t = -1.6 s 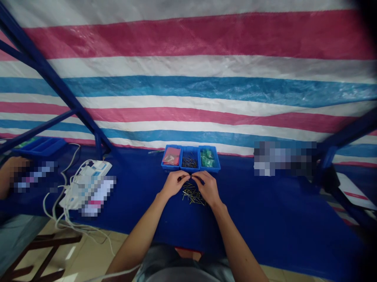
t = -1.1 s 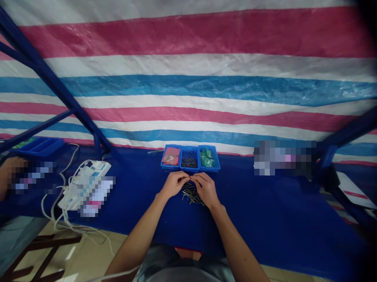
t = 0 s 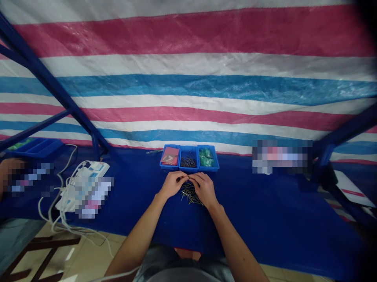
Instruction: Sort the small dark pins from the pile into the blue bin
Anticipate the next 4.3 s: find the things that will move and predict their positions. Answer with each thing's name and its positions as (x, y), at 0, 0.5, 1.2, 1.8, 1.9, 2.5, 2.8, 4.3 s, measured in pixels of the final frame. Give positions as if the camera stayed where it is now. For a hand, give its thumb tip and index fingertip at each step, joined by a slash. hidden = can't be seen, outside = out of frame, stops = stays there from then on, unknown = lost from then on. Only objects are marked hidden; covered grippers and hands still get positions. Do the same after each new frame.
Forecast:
right hand: (191, 178)/(187, 177) (192, 177)/(189, 180) (192, 177)/(189, 179) (193, 177)/(192, 183) (193, 177)/(193, 184) (192, 178)/(190, 180) stops

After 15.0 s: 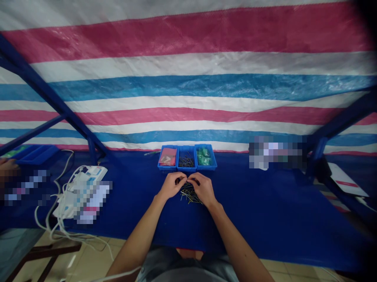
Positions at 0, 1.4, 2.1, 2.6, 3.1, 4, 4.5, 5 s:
small dark pin: (187, 179) (189, 177) (190, 177) (190, 161) hidden hidden hidden hidden
left hand: (188, 179)/(188, 181) (188, 178)/(187, 181) (188, 177)/(187, 181) (183, 173)/(183, 177) (219, 189)/(216, 188) (239, 231)/(228, 220) (246, 244)/(236, 233) (181, 180)/(183, 180)
right hand: (190, 179)/(188, 181) (193, 175)/(192, 181) (194, 174)/(195, 183) (193, 163)/(191, 159) (190, 173)/(190, 177) (194, 177)/(197, 180) (201, 173)/(203, 177) (192, 182)/(192, 184)

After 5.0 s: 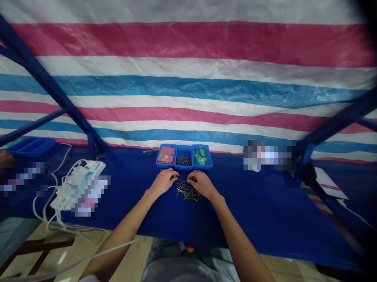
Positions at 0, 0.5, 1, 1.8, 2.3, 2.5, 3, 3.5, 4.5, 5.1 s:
left hand: (178, 178)/(180, 177) (181, 175)/(182, 176) (186, 172)/(186, 174) stops
right hand: (189, 180)/(189, 182) (187, 177)/(187, 178) (192, 171)/(188, 171) (189, 175)/(185, 175) (189, 175)/(186, 177) (189, 175)/(186, 177) (188, 176)/(183, 173) (189, 176)/(184, 175) (189, 176)/(185, 177) (188, 175)/(187, 181)

